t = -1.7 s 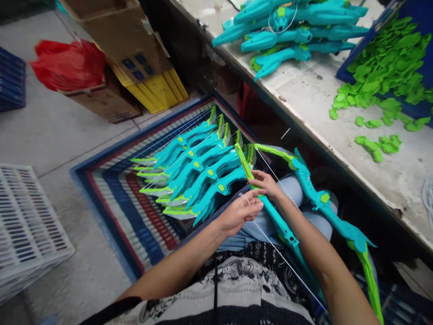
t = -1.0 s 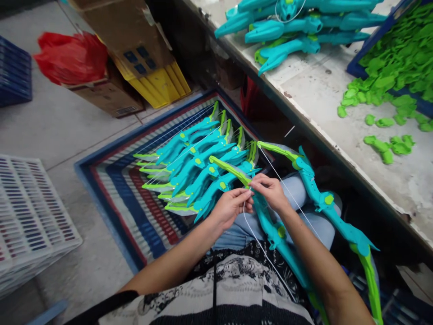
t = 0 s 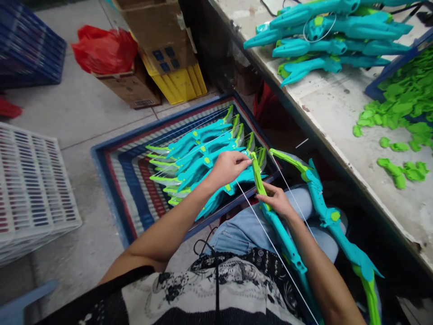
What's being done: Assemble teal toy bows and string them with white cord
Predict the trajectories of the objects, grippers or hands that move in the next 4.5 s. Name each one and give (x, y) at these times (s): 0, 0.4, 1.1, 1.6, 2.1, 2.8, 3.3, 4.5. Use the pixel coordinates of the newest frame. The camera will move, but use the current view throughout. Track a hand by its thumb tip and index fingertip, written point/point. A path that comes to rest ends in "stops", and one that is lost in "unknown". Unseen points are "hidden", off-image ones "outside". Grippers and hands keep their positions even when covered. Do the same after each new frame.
white cord: (274, 248) (274, 246) (275, 245) (277, 245) (282, 241) (287, 254) (284, 251) (265, 245)
left hand: (250, 161)/(252, 165) (250, 161)/(251, 166) (255, 160)/(254, 159) (260, 161)/(257, 155) (258, 162)/(253, 159) (254, 151)/(253, 154) (265, 162)/(257, 161) (252, 171)/(256, 174)
right hand: (256, 197)/(255, 181) (256, 197)/(254, 181) (256, 196)/(255, 181) (265, 169)/(263, 158) (257, 157)/(259, 162) (253, 167)/(250, 171) (262, 159)/(256, 156) (258, 173)/(252, 175)

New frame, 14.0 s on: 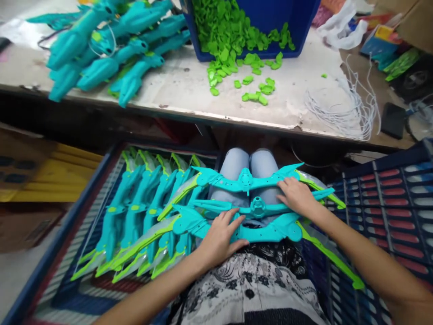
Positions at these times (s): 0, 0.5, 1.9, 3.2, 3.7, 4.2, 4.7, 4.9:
teal toy bow with green tips: (246, 181) (258, 162) (252, 156) (254, 157) stops
teal toy bow with green tips: (240, 233) (235, 232) (229, 220) stops
small green plastic cap: hidden hidden (262, 99) (258, 157) (259, 158) (259, 161) (256, 155) hidden
left hand: (245, 238)/(247, 215) (236, 229)/(241, 216) (257, 168)/(254, 146) (260, 149)/(256, 149) (261, 153)/(257, 149) (260, 155)/(255, 158) (251, 168)/(259, 155) (254, 162)/(259, 153)
right hand: (278, 196)/(278, 187) (278, 168)/(275, 159) (263, 100)/(261, 96) (257, 158)/(255, 156) (257, 162)/(255, 145) (257, 165)/(255, 148) (251, 92)/(247, 93) (262, 102)/(256, 100)

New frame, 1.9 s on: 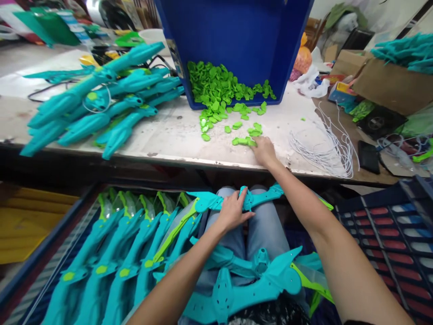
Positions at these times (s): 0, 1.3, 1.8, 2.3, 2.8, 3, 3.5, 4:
teal toy bow with green tips: (245, 199) (247, 200) (250, 200) (251, 201) (246, 199) (249, 200) (256, 204) (253, 204)
small green plastic cap: (251, 143) (251, 200) (252, 200) (252, 203) (249, 196) hidden hidden hidden
small green plastic cap: hidden hidden hidden hidden hidden (256, 141) (265, 159) (268, 162)
left hand: (251, 211)/(246, 187) (252, 191)/(248, 190) (253, 194)/(249, 190) (253, 197)/(248, 200) (244, 211)/(252, 196) (247, 205)/(252, 193) (258, 205)/(251, 204) (257, 206)/(250, 204)
right hand: (252, 144)/(250, 140) (250, 202)/(248, 199) (250, 204)/(248, 185) (251, 208)/(247, 189) (240, 138)/(237, 138) (252, 148)/(245, 145) (260, 162)/(258, 162) (266, 163)/(264, 159)

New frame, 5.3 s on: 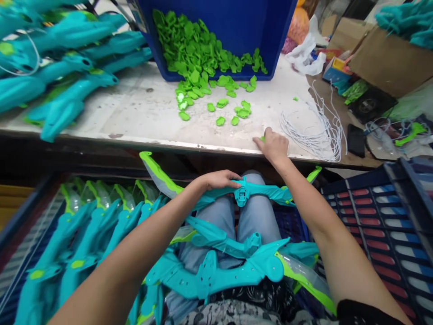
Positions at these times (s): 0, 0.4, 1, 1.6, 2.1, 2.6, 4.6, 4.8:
teal toy bow with green tips: (242, 191) (242, 191) (241, 192) (240, 191) (234, 186) (236, 189) (230, 190) (230, 190)
small green plastic cap: (262, 139) (261, 142) (242, 195) (237, 189) (234, 185) (236, 189) (231, 187) (231, 187)
white cord: hidden hidden hidden hidden hidden (325, 151) hidden outside
left hand: (244, 189)/(245, 186) (243, 189)/(245, 185) (244, 190)/(244, 188) (241, 198)/(242, 189) (233, 182)/(230, 168) (248, 185)/(241, 181) unknown
right hand: (255, 137)/(266, 133) (263, 144)/(261, 139) (244, 200)/(242, 194) (238, 199)/(243, 180) (309, 159)/(305, 158) (323, 151)/(322, 151) (313, 123)/(322, 98) (322, 105)/(322, 83)

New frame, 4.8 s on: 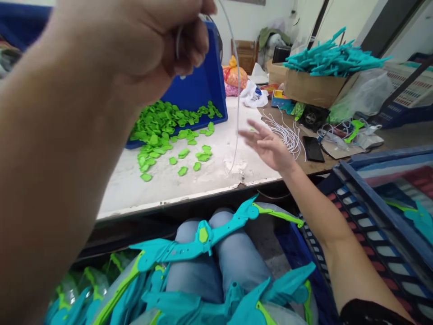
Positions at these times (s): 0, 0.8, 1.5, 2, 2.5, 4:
teal toy bow with green tips: (204, 238) (204, 238) (204, 238) (202, 240) (203, 237) (213, 234)
white cord: (237, 77) (271, 135) (320, 201) (304, 204) (214, 260) (130, 292)
right hand: (251, 142)/(247, 124) (284, 219)/(282, 222) (313, 232)/(308, 232) (302, 235)/(299, 224) (298, 227)/(304, 206) (181, 254)/(172, 243)

